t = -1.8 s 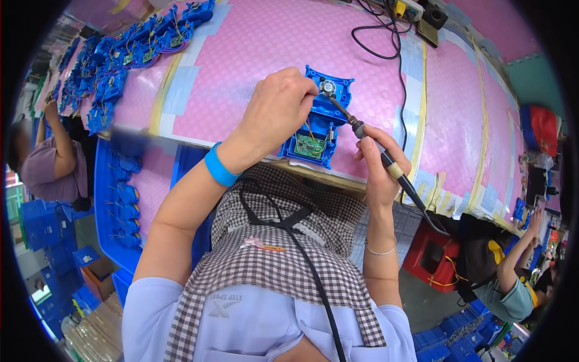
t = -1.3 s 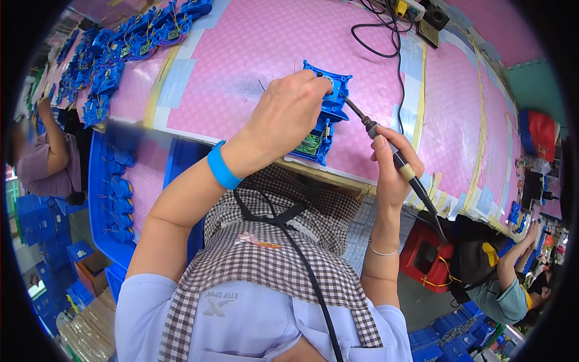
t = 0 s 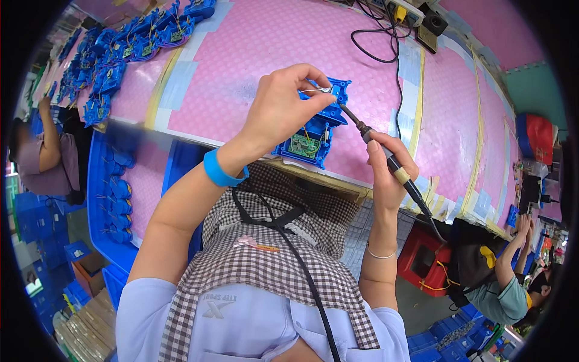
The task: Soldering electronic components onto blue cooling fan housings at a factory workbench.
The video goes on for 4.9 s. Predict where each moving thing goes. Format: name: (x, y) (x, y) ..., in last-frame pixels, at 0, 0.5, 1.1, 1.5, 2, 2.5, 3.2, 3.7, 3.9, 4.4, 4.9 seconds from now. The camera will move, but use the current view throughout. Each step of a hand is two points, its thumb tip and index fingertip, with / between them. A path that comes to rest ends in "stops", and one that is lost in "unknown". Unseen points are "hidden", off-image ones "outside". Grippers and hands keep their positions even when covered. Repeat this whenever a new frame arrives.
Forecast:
soldering iron: (382, 150) (384, 150) (386, 152) (395, 152) (394, 149) (388, 151) (371, 143) (383, 148) (373, 145) (378, 146) (401, 156)
left hand: (327, 96)/(323, 93) (323, 107)/(321, 101) (323, 106)/(320, 101) (323, 106)/(319, 101) (280, 94)/(270, 100) (293, 98)/(283, 97) (312, 97)/(309, 93) stops
right hand: (369, 143)/(371, 135) (371, 144)/(373, 135) (374, 147)/(377, 138) (380, 149)/(388, 138) (384, 146)/(387, 135) (374, 147)/(378, 136) (356, 137)/(360, 128) (367, 143)/(370, 133) (358, 140)/(362, 130) (364, 143)/(368, 133) (381, 152)/(381, 143)

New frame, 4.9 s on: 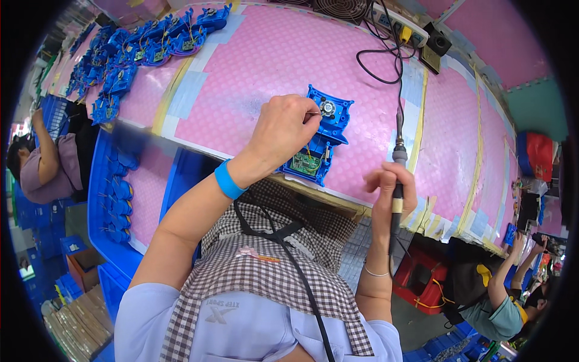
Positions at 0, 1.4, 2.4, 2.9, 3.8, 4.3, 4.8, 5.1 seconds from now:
soldering iron: (399, 176) hidden (364, 107) (314, 133) (343, 115) (387, 169) (360, 168) (361, 168)
blue two-part housing with circuit board: (319, 138) (121, 233) (105, 224) (105, 224) (105, 224) hidden hidden hidden
blue two-part housing with circuit board: hidden hidden (321, 108) (289, 119) (291, 127) (304, 133) stops
left hand: (316, 119)/(313, 115) (124, 228)/(120, 237) (291, 90)/(288, 90) (291, 76)/(285, 96) (270, 151)/(251, 154) (263, 85)/(275, 90) (292, 111)/(299, 103) (296, 112)/(303, 103)
right hand: (380, 172)/(380, 163) (324, 104)/(328, 99) (322, 126)/(350, 113) (297, 148)/(301, 146) (327, 121)/(332, 122) (367, 169)/(376, 155) (352, 160)/(354, 148) (351, 159)/(354, 148)

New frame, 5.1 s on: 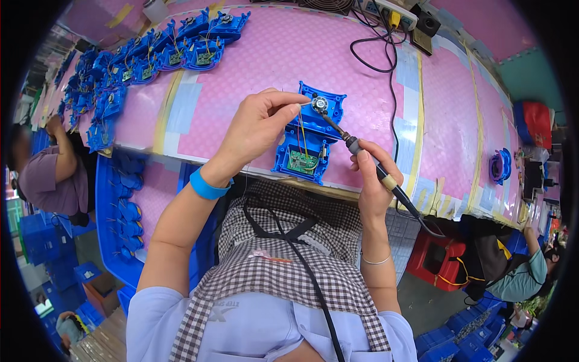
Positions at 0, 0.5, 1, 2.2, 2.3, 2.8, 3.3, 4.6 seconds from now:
soldering iron: (369, 160) (368, 161) (364, 163) (382, 163) (379, 162) (384, 164) (386, 165) (389, 168)
left hand: (298, 113)/(303, 103) (302, 113)/(305, 108) (304, 113)/(307, 110) (282, 97)/(281, 93) (291, 106)/(286, 101) (319, 124)/(318, 119) stops
right hand: (358, 152)/(359, 141) (356, 154)/(358, 142) (352, 157)/(355, 145) (368, 154)/(371, 145) (366, 154)/(369, 145) (370, 155)/(373, 146) (375, 157)/(376, 147) (379, 160)/(381, 149)

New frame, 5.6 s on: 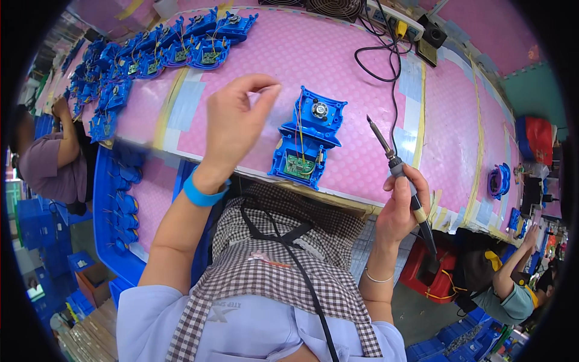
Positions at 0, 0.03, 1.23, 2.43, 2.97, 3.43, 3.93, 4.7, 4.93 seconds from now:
soldering iron: (406, 188) (405, 187) (368, 168) (439, 193) (420, 173) (403, 156) (403, 115) (415, 176) (387, 181)
blue two-part housing with circuit board: (308, 138) (308, 138) (308, 138) (319, 136) (211, 99) (119, 101) (131, 110) stops
blue two-part housing with circuit board: (499, 181) (499, 181) (499, 181) (499, 181) (496, 174) (367, 129) (346, 126) (330, 142) (330, 142)
left hand: (290, 96)/(285, 92) (286, 94)/(278, 88) (312, 121)/(308, 114) (312, 128)/(305, 117) (212, 124)/(211, 112) (141, 106)/(141, 110) (339, 150)/(306, 152) (268, 133)/(265, 136) (309, 121)/(313, 117)
right hand: (397, 177)/(401, 164) (394, 176)/(398, 163) (353, 161)/(357, 150) (438, 184)/(439, 172) (495, 171)/(502, 173) (388, 137)/(399, 132) (380, 104)/(393, 101) (390, 174)/(396, 163) (380, 173)/(382, 163)

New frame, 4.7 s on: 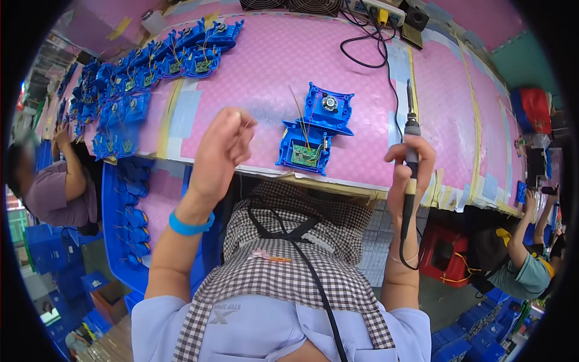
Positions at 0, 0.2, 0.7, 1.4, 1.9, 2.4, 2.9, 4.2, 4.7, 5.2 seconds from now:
soldering iron: (412, 154) (386, 163) (375, 158) (378, 160) (387, 156) (389, 157) (387, 156) (394, 162) (396, 163) (393, 157)
left hand: (264, 129)/(261, 132) (303, 114)/(306, 110) (317, 110)/(317, 105) (320, 111)/(322, 108) (329, 112)/(333, 112) (290, 92)/(290, 83) (322, 110)/(319, 106) (330, 121)/(329, 116) (329, 121)/(328, 116) (301, 105)/(293, 98)
right hand: (387, 155)/(392, 144) (377, 157)/(378, 147) (365, 150)/(364, 140) (367, 154)/(370, 141) (375, 148)/(376, 140) (375, 149)/(377, 142) (375, 147)/(376, 139) (383, 153)/(385, 145) (385, 154)/(386, 145) (382, 151)/(383, 138)

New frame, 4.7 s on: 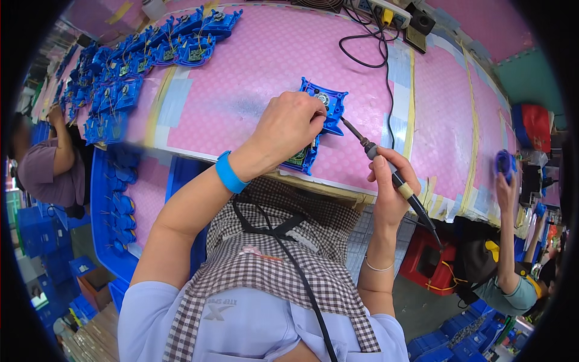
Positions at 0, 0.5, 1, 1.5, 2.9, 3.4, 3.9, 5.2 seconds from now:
soldering iron: (387, 167) (385, 161) (368, 157) (379, 160) (281, 92) (488, 170) (388, 108) (370, 168)
blue two-part housing with circuit board: (504, 166) (504, 166) (504, 166) (504, 166) (504, 166) (486, 143) (328, 129) (311, 132)
left hand: (321, 118)/(320, 113) (292, 100)/(284, 92) (308, 110)/(308, 103) (308, 111)/(308, 105) (149, 135)/(133, 127) (148, 114)/(160, 129) (299, 130)/(281, 131) (299, 112)/(302, 108)
right hand: (376, 157)/(378, 148) (373, 154)/(376, 141) (354, 147)/(357, 138) (367, 151)/(371, 140) (246, 108)/(266, 100) (477, 153)/(487, 154) (360, 111)/(372, 100) (357, 161)/(358, 150)

